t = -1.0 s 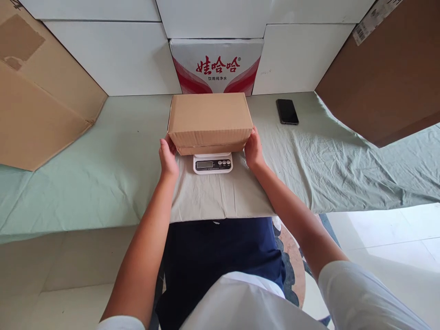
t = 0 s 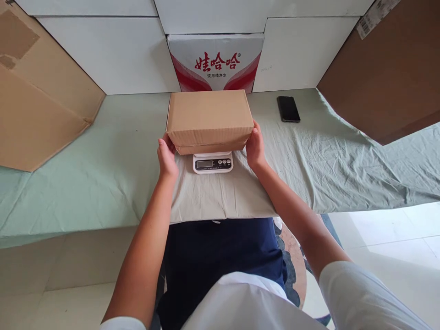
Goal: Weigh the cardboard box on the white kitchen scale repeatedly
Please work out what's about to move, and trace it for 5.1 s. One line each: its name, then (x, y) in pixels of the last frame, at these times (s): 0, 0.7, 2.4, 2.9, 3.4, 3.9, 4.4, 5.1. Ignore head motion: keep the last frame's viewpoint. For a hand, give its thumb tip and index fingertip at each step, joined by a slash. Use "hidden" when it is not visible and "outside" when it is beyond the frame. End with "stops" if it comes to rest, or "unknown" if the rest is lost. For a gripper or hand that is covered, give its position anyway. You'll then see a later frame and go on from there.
small brown cardboard box: (210, 120) (210, 120) (210, 120) (209, 120) (208, 91) (209, 95) (209, 100) (209, 100)
left hand: (155, 138)/(178, 132) (155, 138)/(176, 129) (158, 139)/(178, 129) (160, 145)/(176, 126) (161, 106)/(178, 101) (172, 96)/(184, 97) stops
right hand: (255, 127)/(246, 119) (255, 126)/(245, 118) (256, 126)/(243, 117) (252, 132)/(241, 116) (249, 102)/(240, 86) (237, 95)/(234, 85) (235, 101)/(235, 93) (236, 100)/(235, 93)

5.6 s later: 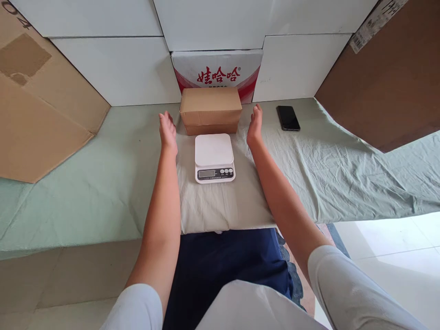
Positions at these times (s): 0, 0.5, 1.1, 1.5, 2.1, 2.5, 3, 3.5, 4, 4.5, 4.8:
small brown cardboard box: (210, 111) (211, 111) (204, 96) (211, 123) (212, 130) stops
left hand: (156, 112)/(167, 108) (174, 109)/(186, 110) (153, 100)/(174, 101) (161, 151)/(183, 136) (164, 157)/(184, 142) (163, 155)/(183, 142) (163, 156)/(182, 141) (147, 155)/(166, 137) (152, 154)/(168, 137) (154, 153)/(171, 137) (155, 153)/(173, 137)

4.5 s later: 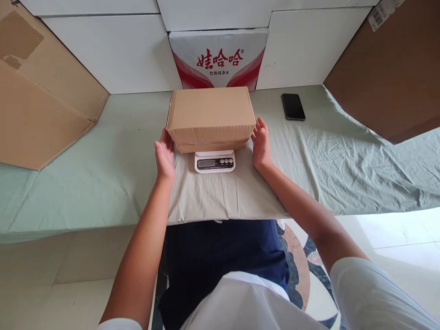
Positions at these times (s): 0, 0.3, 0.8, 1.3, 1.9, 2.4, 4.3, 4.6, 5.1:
small brown cardboard box: (211, 118) (211, 118) (211, 118) (211, 118) (211, 117) (208, 79) (209, 98) (209, 99) (206, 83)
left hand: (152, 141)/(170, 126) (154, 141)/(173, 126) (151, 141)/(172, 126) (158, 146)/(175, 128) (160, 148)/(181, 129) (143, 93)/(173, 84) (166, 100)/(187, 99) (165, 99)/(185, 98) (152, 113)/(173, 95)
right hand: (261, 128)/(256, 116) (260, 128)/(255, 117) (258, 128)/(252, 118) (258, 132)/(254, 115) (247, 136)/(243, 113) (246, 83)/(239, 73) (243, 97)/(232, 93) (238, 98)/(231, 90) (248, 104)/(238, 78)

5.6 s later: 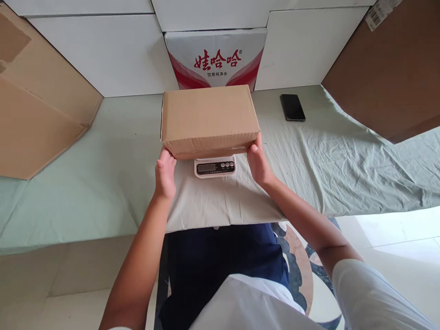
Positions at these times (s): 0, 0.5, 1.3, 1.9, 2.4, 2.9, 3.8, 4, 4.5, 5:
left hand: (157, 160)/(179, 141) (160, 154)/(180, 132) (159, 154)/(178, 131) (136, 155)/(163, 130) (141, 152)/(163, 131) (150, 154)/(166, 127) (154, 154)/(167, 129) stops
right hand: (252, 146)/(246, 115) (251, 140)/(245, 112) (250, 138)/(244, 113) (266, 132)/(263, 111) (266, 131)/(259, 113) (263, 132)/(257, 114) (263, 131)/(255, 117) stops

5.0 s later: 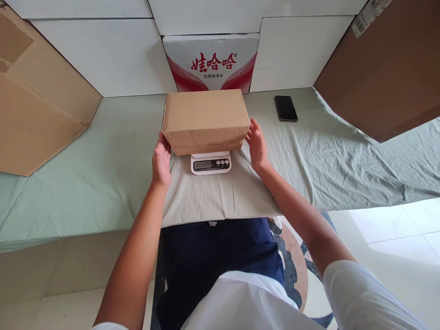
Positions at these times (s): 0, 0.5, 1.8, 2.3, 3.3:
right hand: (256, 129)/(248, 116) (255, 129)/(248, 117) (253, 129)/(245, 118) (254, 130)/(247, 118) (245, 131)/(236, 109)

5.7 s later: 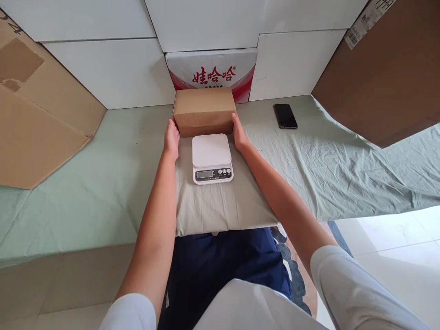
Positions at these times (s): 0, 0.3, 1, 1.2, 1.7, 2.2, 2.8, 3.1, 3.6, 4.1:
small brown cardboard box: (204, 112) (204, 110) (208, 129) (207, 132) (207, 133) (206, 132) (206, 132) (206, 132) (201, 117) (199, 102)
left hand: (168, 118)/(181, 115) (167, 115)/(180, 112) (158, 158)/(180, 140) (160, 161)/(180, 143) (159, 160)/(180, 142) (130, 166)/(148, 139) (149, 163)/(167, 139) (159, 163)/(177, 141) (151, 145)/(172, 125) (161, 109)/(175, 106)

